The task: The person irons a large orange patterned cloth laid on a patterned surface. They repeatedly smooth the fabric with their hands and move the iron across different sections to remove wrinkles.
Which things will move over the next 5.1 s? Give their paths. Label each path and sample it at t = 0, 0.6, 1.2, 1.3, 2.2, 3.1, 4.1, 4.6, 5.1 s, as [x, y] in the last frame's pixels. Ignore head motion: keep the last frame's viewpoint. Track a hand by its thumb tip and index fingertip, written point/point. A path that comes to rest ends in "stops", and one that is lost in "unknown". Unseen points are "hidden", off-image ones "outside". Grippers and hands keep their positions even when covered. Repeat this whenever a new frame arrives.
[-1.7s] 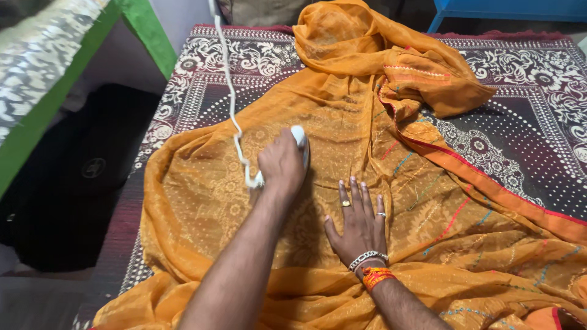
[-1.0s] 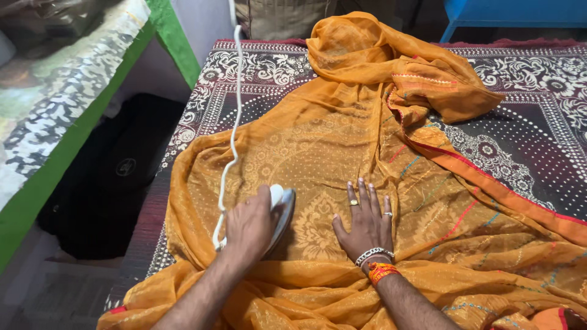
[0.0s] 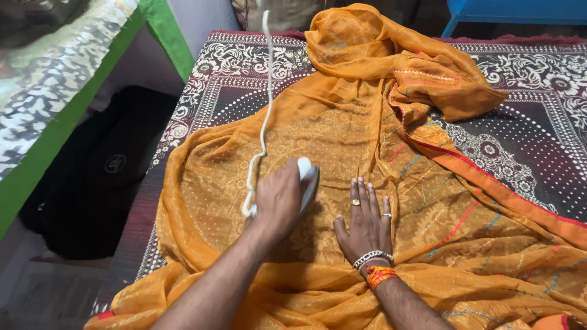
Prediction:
white and steel electric iron: [299, 191] [306, 201] [290, 150] [279, 167] [333, 173] [333, 173] [316, 209] [304, 224] [350, 211]
large orange patterned cloth: [349, 191] [352, 187] [350, 185] [348, 185] [363, 185] [362, 188] [360, 193] [366, 201] [392, 200]
left hand: [303, 177]/[293, 174] [318, 186]/[303, 184] [292, 125]/[287, 125] [284, 149]/[273, 145] [341, 151]/[334, 152] [339, 162]/[329, 160] [335, 191]/[317, 189] [314, 214]/[299, 205] [370, 203]/[357, 195]
right hand: [340, 218]/[358, 178] [339, 217]/[359, 178] [342, 219]/[361, 180] [341, 218]/[360, 180] [334, 215]/[371, 179] [356, 213]/[378, 179] [357, 212]/[374, 184] [374, 242]/[400, 209] [389, 242]/[410, 209]

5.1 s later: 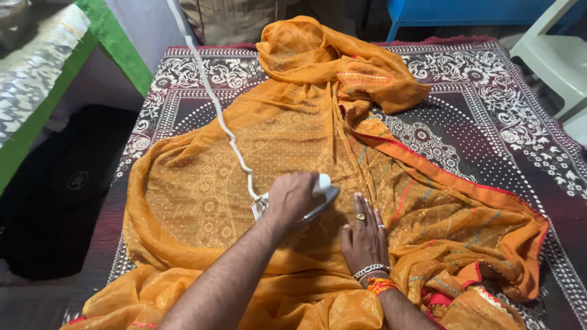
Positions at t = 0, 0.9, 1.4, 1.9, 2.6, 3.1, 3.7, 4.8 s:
white and steel electric iron: [307, 202] [207, 204] [182, 183] [126, 175] [145, 180] [188, 188] [183, 184] [264, 224]
large orange patterned cloth: [344, 188] [305, 196] [300, 196] [300, 197] [298, 194] [298, 202] [289, 204] [314, 190]
left hand: [324, 192]/[313, 186] [210, 197]/[197, 203] [181, 178]/[178, 184] [130, 178]/[132, 193] [148, 179]/[146, 198] [193, 182]/[182, 190] [187, 183]/[178, 194] [281, 218]/[266, 209]
right hand: [345, 226]/[360, 195] [346, 224]/[359, 194] [299, 220]/[302, 188] [192, 227]/[192, 194] [297, 207]/[323, 183] [301, 241]/[331, 215] [239, 277]/[231, 268] [314, 217]/[337, 194]

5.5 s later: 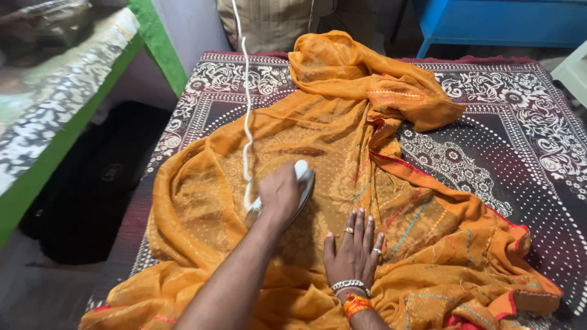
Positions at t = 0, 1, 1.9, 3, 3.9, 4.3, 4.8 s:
white and steel electric iron: [293, 191] [299, 203] [304, 208] [297, 186] [316, 192] [328, 162] [302, 223]
left hand: [304, 177]/[294, 175] [307, 193]/[297, 190] [313, 200]/[303, 197] [307, 176]/[295, 175] [327, 185]/[316, 181] [336, 151]/[330, 148] [318, 212]/[303, 209]
right hand: [331, 235]/[356, 211] [333, 237]/[353, 210] [333, 238]/[356, 210] [331, 239]/[350, 209] [329, 236]/[353, 210] [332, 243]/[357, 213] [345, 233]/[360, 211]

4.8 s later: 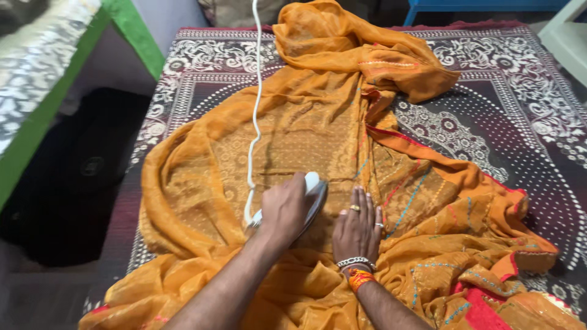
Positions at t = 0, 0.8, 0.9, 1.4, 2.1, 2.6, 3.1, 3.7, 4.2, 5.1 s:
white and steel electric iron: [301, 204] [296, 220] [287, 227] [322, 210] [309, 241] [326, 213] [311, 192] [297, 241] [239, 204] [152, 173]
large orange patterned cloth: [338, 183] [336, 189] [336, 191] [353, 180] [345, 186] [352, 182] [349, 185] [337, 187] [327, 186] [309, 183]
left hand: [316, 192]/[301, 189] [312, 210]/[299, 205] [299, 219]/[286, 213] [339, 204]/[324, 196] [326, 242]/[311, 233] [342, 206]/[328, 202] [322, 184]/[307, 179] [312, 238]/[297, 231] [249, 193]/[228, 200] [161, 173]/[156, 193]
right hand: [345, 211]/[358, 187] [353, 226]/[374, 197] [365, 229]/[390, 206] [375, 236]/[393, 211] [376, 237]/[395, 211] [369, 232]/[385, 210] [364, 233]/[387, 213] [364, 232]/[386, 210] [374, 232]/[393, 211] [194, 206]/[195, 175]

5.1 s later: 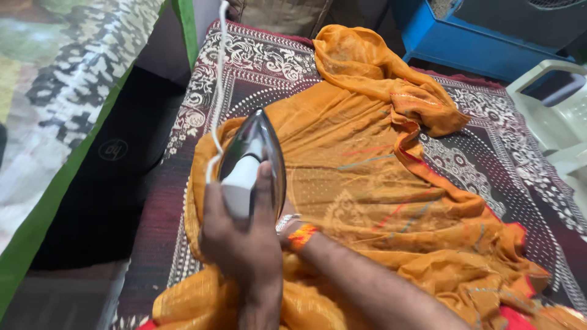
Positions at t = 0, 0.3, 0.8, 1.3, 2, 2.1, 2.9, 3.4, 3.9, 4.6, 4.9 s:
white and steel electric iron: [251, 170] [225, 171] [252, 176] [275, 173] [298, 192] [297, 188] [302, 200] [302, 202] [295, 191] [273, 175] [283, 192]
large orange patterned cloth: [349, 197] [344, 187] [339, 205] [338, 201] [341, 202] [341, 204] [344, 202] [357, 211] [344, 194] [339, 193] [335, 200]
left hand: [268, 170]/[245, 192] [252, 186]/[234, 190] [272, 176]/[249, 199] [290, 175]/[268, 194] [316, 190]/[283, 195] [313, 190]/[282, 195] [320, 198]/[287, 199] [322, 198]/[290, 197] [312, 185]/[282, 190] [288, 177]/[265, 195] [299, 186]/[268, 203]
right hand: [224, 208]/[226, 175] [212, 184]/[212, 157] [285, 267]/[278, 244] [344, 213]/[354, 190] [379, 225]/[402, 205] [388, 204]/[403, 186] [469, 216]/[481, 212] [343, 288]/[332, 271] [294, 208]/[296, 173] [301, 254]/[310, 215] [298, 257]/[278, 228]

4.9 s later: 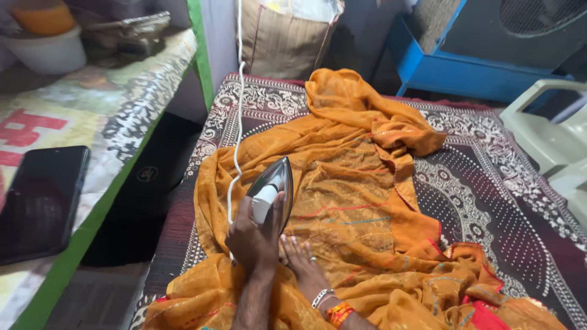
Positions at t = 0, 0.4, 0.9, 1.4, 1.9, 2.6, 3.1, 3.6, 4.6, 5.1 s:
white and steel electric iron: [270, 199] [273, 191] [278, 199] [281, 199] [277, 199] [276, 198] [318, 235] [313, 190] [303, 189] [326, 238]
large orange patterned cloth: [330, 215] [334, 216] [337, 220] [337, 219] [336, 218] [331, 220] [332, 207] [337, 211] [329, 211] [343, 212]
left hand: [280, 193]/[259, 209] [283, 187]/[266, 195] [290, 193]/[267, 196] [294, 194]/[272, 200] [290, 192]/[270, 201] [290, 195]/[267, 202] [333, 230]/[322, 218] [319, 179]/[315, 177] [308, 178]/[302, 174] [340, 229]/[325, 225]
right hand: [298, 268]/[280, 241] [329, 270]/[339, 259] [340, 270]/[350, 260] [365, 224]/[377, 211] [374, 218]/[386, 199] [345, 230]/[356, 213] [338, 258]/[368, 235] [335, 262]/[361, 231] [346, 236]/[364, 210] [363, 258]/[390, 231]

